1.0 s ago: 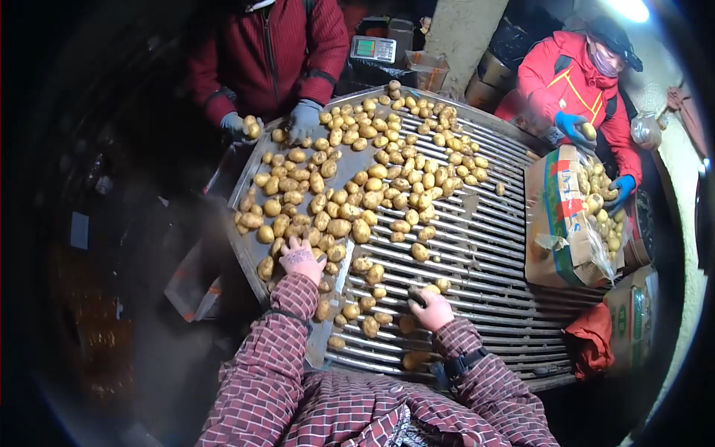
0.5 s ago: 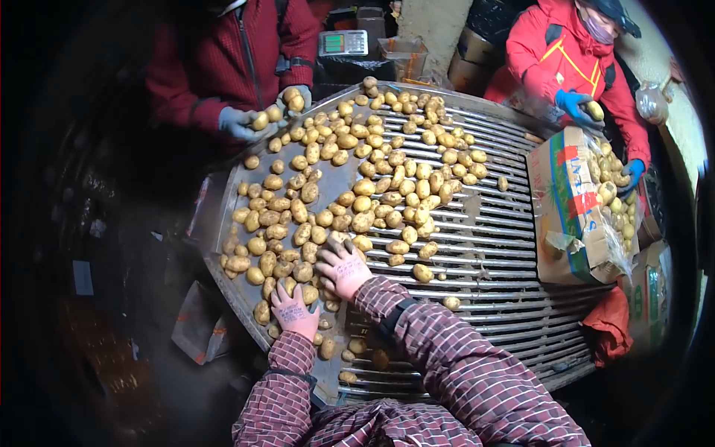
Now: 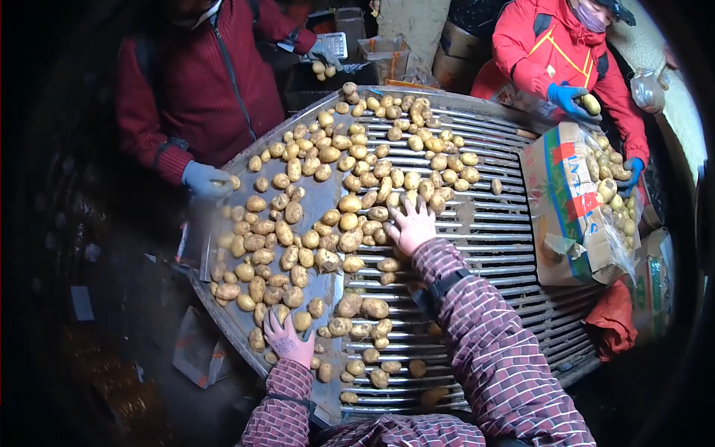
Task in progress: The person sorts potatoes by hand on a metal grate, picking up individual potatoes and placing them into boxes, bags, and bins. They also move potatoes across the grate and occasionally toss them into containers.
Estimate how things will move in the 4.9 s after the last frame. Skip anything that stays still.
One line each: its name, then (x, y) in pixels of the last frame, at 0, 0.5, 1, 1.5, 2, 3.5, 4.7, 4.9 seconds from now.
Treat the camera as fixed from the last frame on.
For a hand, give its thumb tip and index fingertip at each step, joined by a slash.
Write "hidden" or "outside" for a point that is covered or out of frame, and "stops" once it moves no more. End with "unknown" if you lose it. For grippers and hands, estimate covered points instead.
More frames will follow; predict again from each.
handful of yellow potatoes: hidden (345, 204) (396, 310) (374, 389) outside hidden hidden hidden
handful of brownish potatoes: hidden hidden (276, 310) (289, 416) outside hidden hidden hidden
left hand: (313, 334)/(290, 316) (313, 331)/(292, 313) (301, 318)/(281, 303) (273, 422)/(290, 399) outside/(294, 442) (307, 353)/(300, 331) (294, 300)/(283, 283) (305, 301)/(294, 280)
right hand: (388, 227)/(395, 207) (336, 222)/(335, 208) (408, 289)/(383, 297) (382, 386)/(360, 374) outside (374, 362)/(373, 341) (333, 286)/(328, 271) (320, 297)/(314, 273)

